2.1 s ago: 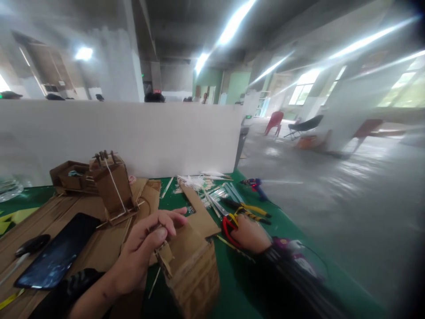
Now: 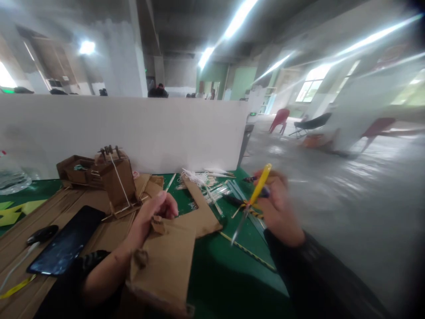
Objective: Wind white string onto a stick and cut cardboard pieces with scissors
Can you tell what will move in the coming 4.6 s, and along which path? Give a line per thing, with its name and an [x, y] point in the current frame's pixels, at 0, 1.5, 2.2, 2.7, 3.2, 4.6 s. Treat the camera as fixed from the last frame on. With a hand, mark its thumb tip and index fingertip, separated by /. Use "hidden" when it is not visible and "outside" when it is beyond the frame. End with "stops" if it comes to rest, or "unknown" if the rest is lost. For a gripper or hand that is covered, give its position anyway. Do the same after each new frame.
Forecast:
cardboard model with wooden sticks: [165, 264] [196, 254] [197, 256] [197, 256] hidden [209, 247]
scissors with red and yellow handles: [251, 204] [258, 192] [240, 187] [237, 188] [233, 191] [237, 199]
left hand: [167, 191]/[173, 213] [195, 195]/[195, 222] [195, 196]/[200, 220] [195, 196]/[196, 219] unknown
right hand: [257, 194]/[254, 186] outside/[300, 103] unknown

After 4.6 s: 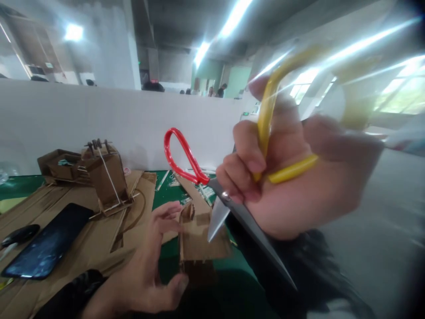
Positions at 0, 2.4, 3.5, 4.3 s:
cardboard model with wooden sticks: [201, 241] [208, 269] [204, 255] [203, 252]
scissors with red and yellow handles: [229, 193] [245, 210] hidden [226, 195]
left hand: [185, 275]/[184, 226] [188, 299]/[176, 228] [213, 280]/[181, 218] [184, 249]/[189, 217]
right hand: [264, 95]/[246, 79] [299, 77]/[283, 93] unknown

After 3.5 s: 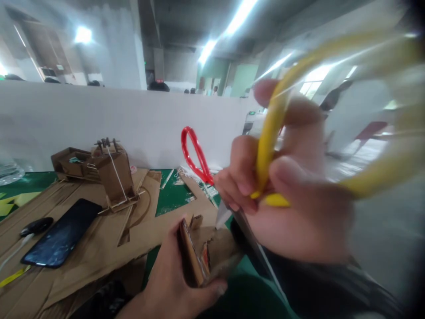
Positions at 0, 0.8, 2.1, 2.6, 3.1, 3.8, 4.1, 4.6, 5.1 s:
cardboard model with wooden sticks: [208, 253] [207, 249] [215, 246] [218, 251] [163, 162] [170, 162] stops
scissors with red and yellow handles: hidden [232, 192] [237, 192] hidden hidden [226, 207] [223, 206] [218, 201] [222, 206]
L-shaped cardboard sheet: [186, 213] [186, 213] [186, 213] [186, 213] [186, 213] [186, 213] [186, 213] [186, 213] [189, 181]
left hand: [217, 277]/[186, 216] [188, 246]/[193, 215] [209, 251]/[212, 220] [205, 256]/[212, 238] [157, 169]/[149, 149] [167, 167]/[161, 150] [165, 173]/[159, 160] [167, 181]/[164, 182] [177, 191]/[174, 196]

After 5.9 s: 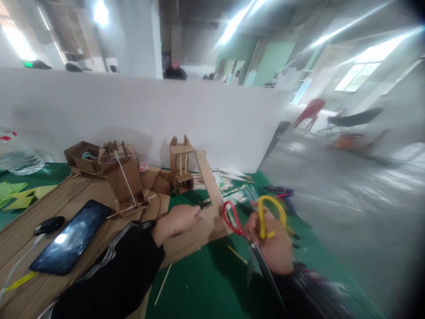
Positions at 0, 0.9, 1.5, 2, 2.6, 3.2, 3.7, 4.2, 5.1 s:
scissors with red and yellow handles: [252, 236] [268, 240] [283, 157] [240, 137] [244, 127] [244, 33] [207, 157] [206, 162] [210, 165]
L-shaped cardboard sheet: [206, 226] [229, 279] [257, 214] [263, 200] [265, 202] [293, 171] [246, 234] [235, 239] [240, 240]
cardboard model with white string: [124, 179] [124, 179] [125, 179] [132, 170] [133, 205] [128, 219] [123, 232] [121, 239] [125, 236]
left hand: [204, 215]/[198, 218] [201, 267]/[196, 265] [125, 211]/[120, 205] [110, 203]/[116, 201] [128, 202]/[115, 201] unknown
right hand: [266, 213]/[256, 204] [253, 238]/[244, 213] [284, 158]/[279, 147] [245, 137]/[240, 129] [240, 120]/[245, 128] [217, 55]/[227, 71] [195, 169]/[191, 164] [195, 172]/[194, 166] [199, 174]/[199, 170]

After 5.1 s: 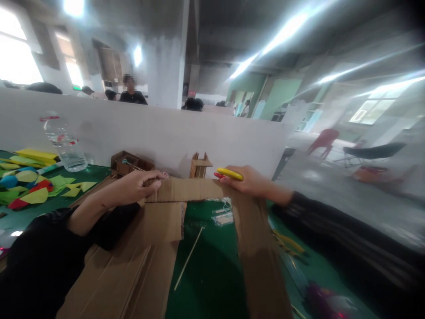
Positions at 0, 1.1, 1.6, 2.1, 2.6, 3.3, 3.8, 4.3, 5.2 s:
scissors with red and yellow handles: [228, 175] [235, 290] [212, 280] [207, 304] [207, 314] [194, 305] [213, 312] [219, 300] [201, 274]
L-shaped cardboard sheet: [251, 220] [259, 224] [261, 231] [267, 243] [268, 244] stops
cardboard model with white string: [163, 221] [171, 225] [170, 228] [172, 231] stops
left hand: [161, 182]/[167, 178] [174, 187]/[179, 185] [171, 190]/[173, 190] [171, 194]/[178, 185] stops
right hand: [221, 180]/[219, 178] outside outside outside outside outside/[187, 293] outside outside/[208, 307] [190, 277]/[199, 285]

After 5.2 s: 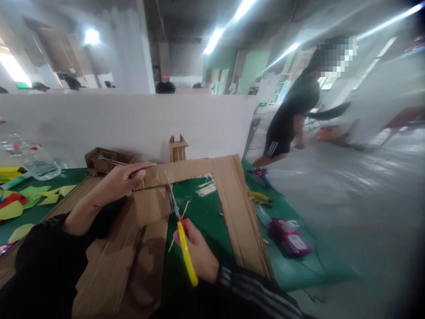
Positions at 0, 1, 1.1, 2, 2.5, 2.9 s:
scissors with red and yellow handles: [181, 227] [176, 225] [176, 224] [180, 222] [181, 215] [183, 211]
L-shaped cardboard sheet: [232, 192] [230, 193] [229, 192] [237, 192] [237, 188] [231, 202]
left hand: [146, 173]/[154, 164] [150, 177]/[154, 165] [151, 177]/[154, 165] [153, 179]/[156, 168] [152, 178]/[155, 166] [154, 175]/[157, 165]

